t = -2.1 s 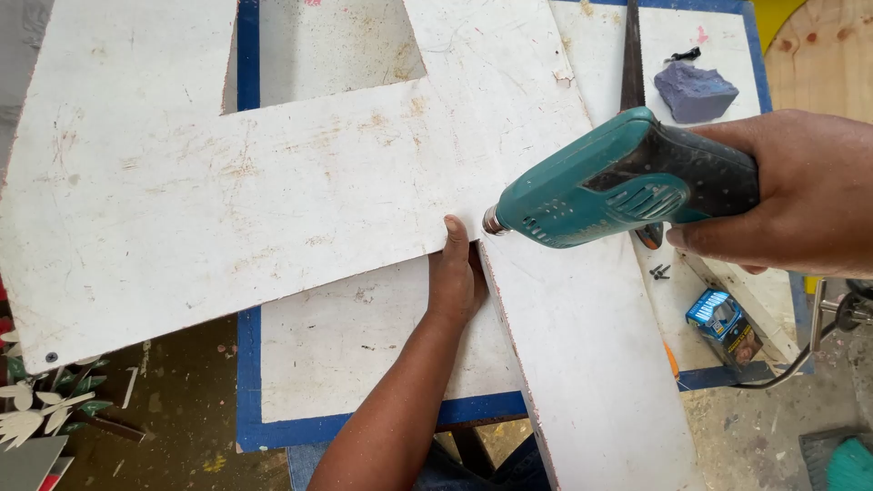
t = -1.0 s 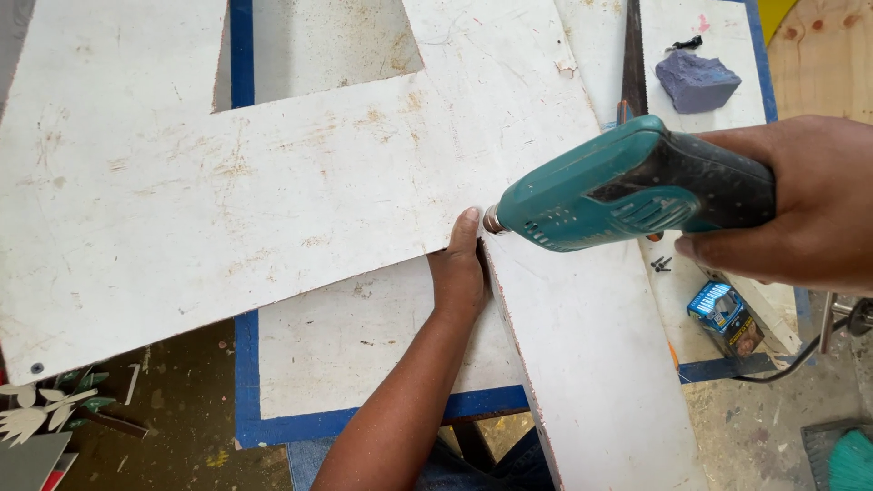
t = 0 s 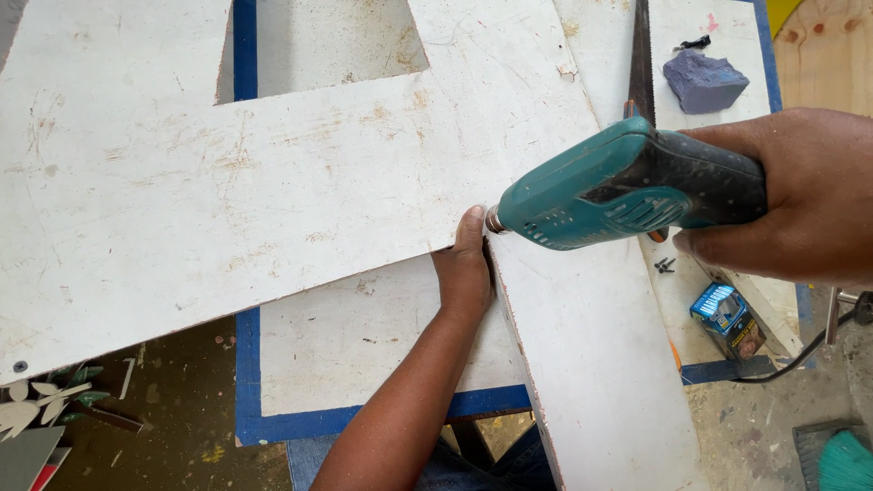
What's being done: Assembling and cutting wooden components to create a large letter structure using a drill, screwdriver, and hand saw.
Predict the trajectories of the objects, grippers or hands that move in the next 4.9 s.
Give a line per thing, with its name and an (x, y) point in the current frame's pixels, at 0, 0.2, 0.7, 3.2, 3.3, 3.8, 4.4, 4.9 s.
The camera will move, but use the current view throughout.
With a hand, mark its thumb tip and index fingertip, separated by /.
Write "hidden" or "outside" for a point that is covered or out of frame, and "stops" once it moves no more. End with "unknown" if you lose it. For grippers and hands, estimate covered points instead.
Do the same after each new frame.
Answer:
teal electric drill: (628, 187) (627, 187) (625, 192) hidden hidden (864, 131) (706, 129) (691, 142)
large white wooden number 4: (480, 145) (480, 144) (480, 145) (500, 130) (497, 132) (483, 127) (477, 115) (468, 121)
left hand: (478, 209)/(476, 201) (478, 208)/(480, 205) (477, 208)/(475, 204) (488, 194)/(468, 191) (489, 195)/(468, 192) (480, 197)/(464, 184) (477, 176)/(477, 175) (476, 172)/(468, 178)

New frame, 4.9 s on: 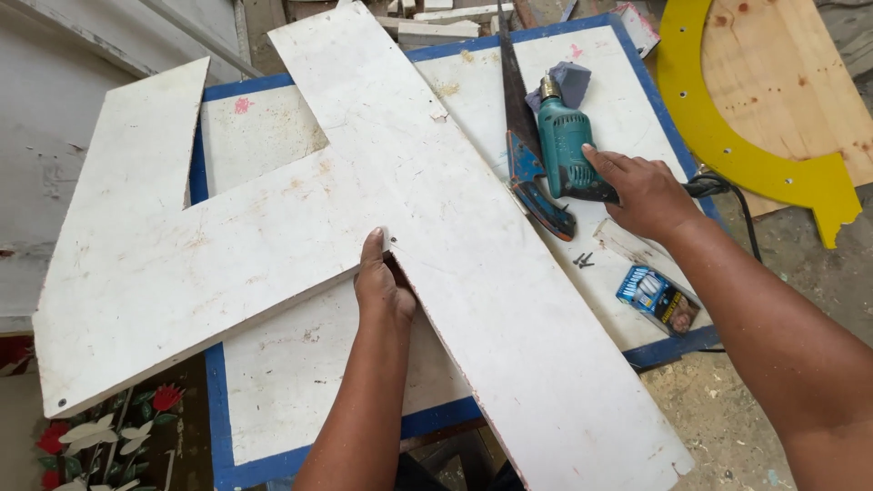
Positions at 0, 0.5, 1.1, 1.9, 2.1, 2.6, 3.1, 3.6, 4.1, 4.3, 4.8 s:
large white wooden number 4: (382, 184) (381, 182) (370, 190) (361, 191) stops
left hand: (377, 226)/(386, 231) (374, 207)/(381, 234) (360, 247)/(361, 253) (357, 265)/(348, 270) (349, 288)/(340, 280) (457, 304)/(444, 276) (459, 307)/(445, 276) (452, 311)/(442, 275) (449, 312)/(441, 277) stops
right hand: (613, 202)/(587, 150) (506, 345)/(511, 300) (485, 351)/(492, 309) (472, 365)/(480, 322) (469, 366)/(478, 321) (523, 319)/(518, 295) (569, 252)/(562, 248) (372, 242)/(368, 237) (371, 243)/(368, 239) (372, 240)/(368, 237) (367, 241)/(375, 241)

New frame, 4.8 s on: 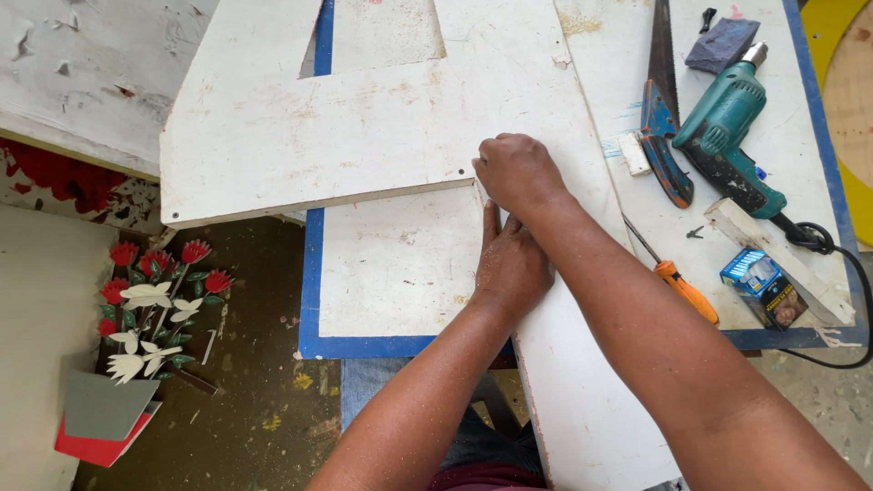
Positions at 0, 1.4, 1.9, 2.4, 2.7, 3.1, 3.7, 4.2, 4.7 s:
orange-handled screwdriver: (667, 270) (697, 139) (506, 90) (508, 92) (504, 97) (511, 98) (522, 97) (514, 92) (522, 92)
left hand: (549, 247)/(554, 210) (559, 242)/(551, 210) (558, 243)/(550, 211) (559, 243)/(551, 212) (557, 244)/(551, 215) (499, 159)/(493, 150) (496, 164)/(491, 168) (490, 162)/(489, 169) (487, 163)/(495, 166)
right hand: (482, 159)/(487, 162) (792, 95)/(802, 64) (514, 35)/(510, 43) (511, 40)/(515, 39) (503, 54)/(519, 27) (464, 56)/(545, 23) (486, 37)/outside (489, 45)/(543, 10) (519, 49)/outside

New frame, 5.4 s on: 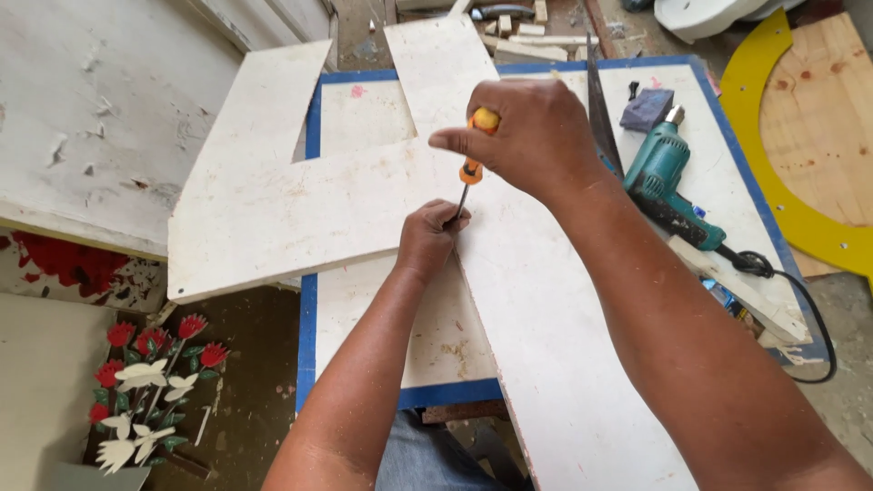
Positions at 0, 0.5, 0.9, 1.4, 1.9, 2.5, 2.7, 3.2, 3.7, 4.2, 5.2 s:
orange-handled screwdriver: (471, 172) (459, 181) (470, 177) (469, 180) (463, 169) (457, 180) (460, 175) (471, 172) (488, 129) (464, 158) (477, 124)
left hand: (462, 223)/(467, 225) (467, 220)/(471, 218) (469, 220)/(473, 218) (467, 218)/(471, 218) (468, 220)/(471, 218) (466, 216)/(471, 216) (467, 217)/(472, 217) (467, 219)/(466, 224) (475, 215)/(473, 214) (504, 170)/(503, 167) (509, 154)/(494, 155)
right hand: (438, 140)/(472, 125) (445, 150)/(414, 117) (446, 151)/(448, 117) (463, 158)/(427, 119) (451, 158)/(450, 134) (430, 150)/(407, 115) (436, 164)/(421, 125) (455, 108)/(445, 91) (449, 90)/(452, 78) (470, 155)/(441, 120) (462, 126)/(484, 114)

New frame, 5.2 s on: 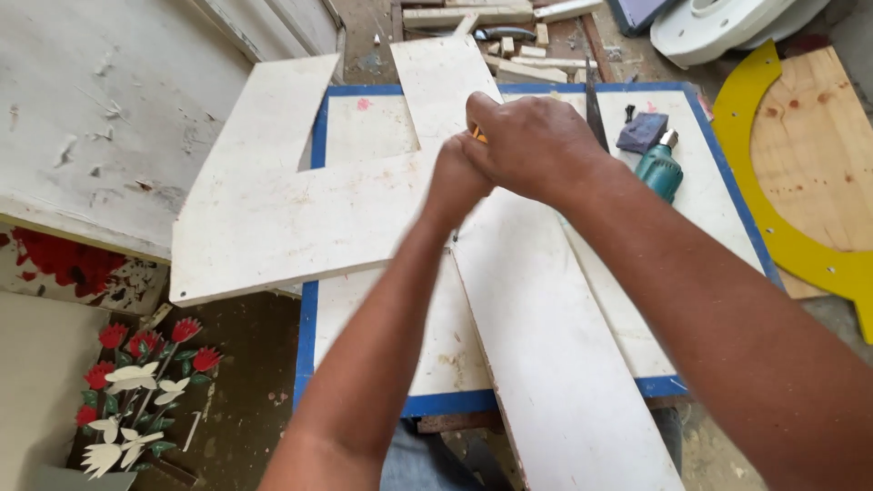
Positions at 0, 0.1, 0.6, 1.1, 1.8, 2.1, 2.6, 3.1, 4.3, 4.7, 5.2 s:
large white wooden number 4: (453, 192) (453, 192) (453, 192) (453, 192) (453, 192) (453, 192) (453, 192) (453, 192) (454, 191) (466, 215) (482, 260)
orange-handled screwdriver: (477, 140) hidden hidden hidden (468, 228) (486, 148) (485, 161) (484, 176) (488, 195) (519, 208) (530, 278)
small black screw: (456, 236) (456, 237) (456, 242) (454, 237) (459, 243) (458, 242) hidden hidden (461, 233) (482, 270) (496, 315)
left hand: (508, 170)/(493, 170) (528, 187)/(512, 187) (539, 185)/(523, 188) (500, 172)/(483, 176) (530, 169)/(494, 108) (493, 159)/(467, 106) (510, 190)/(495, 149) (515, 200)/(495, 191) (429, 165)/(404, 156) (439, 182)/(415, 180) (477, 276)/(473, 224)
right hand: (464, 144)/(485, 132) (443, 137)/(474, 125) (449, 125)/(488, 128) (432, 152)/(473, 147) (484, 117)/(511, 131) (469, 135)/(491, 138) (435, 124)/(438, 129) (443, 121)/(421, 111) (486, 146)/(463, 133) (523, 150)/(498, 134) (514, 227)/(490, 217)

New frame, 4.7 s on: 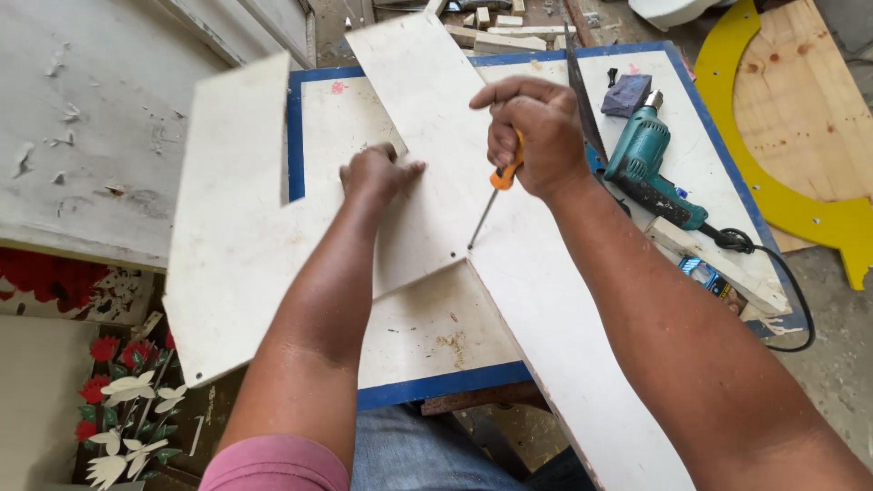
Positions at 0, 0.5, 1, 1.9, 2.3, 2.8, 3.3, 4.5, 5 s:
large white wooden number 4: (450, 192) (468, 236) stops
orange-handled screwdriver: (502, 177) (518, 248) (506, 250) (541, 252) (520, 244) (534, 251) (535, 246) (521, 238) hidden
small black screw: (469, 247) (488, 292) hidden hidden hidden hidden (498, 296) (489, 296) hidden
left hand: (420, 161)/(395, 160) (465, 253)/(457, 201) (532, 239)/(517, 231) (567, 250)/(548, 257) (543, 246)/(540, 240) (545, 258)/(539, 254) (564, 259)/(541, 272) (542, 242)/(525, 245) (560, 252)/(548, 258)
right hand: (501, 116)/(474, 100) (498, 197)/(472, 187) (488, 198)/(469, 178) (493, 217)/(458, 203) (489, 203)/(453, 185) (496, 225)/(459, 200) (496, 211)/(461, 196) (496, 175)/(470, 147) (517, 203)/(475, 176)

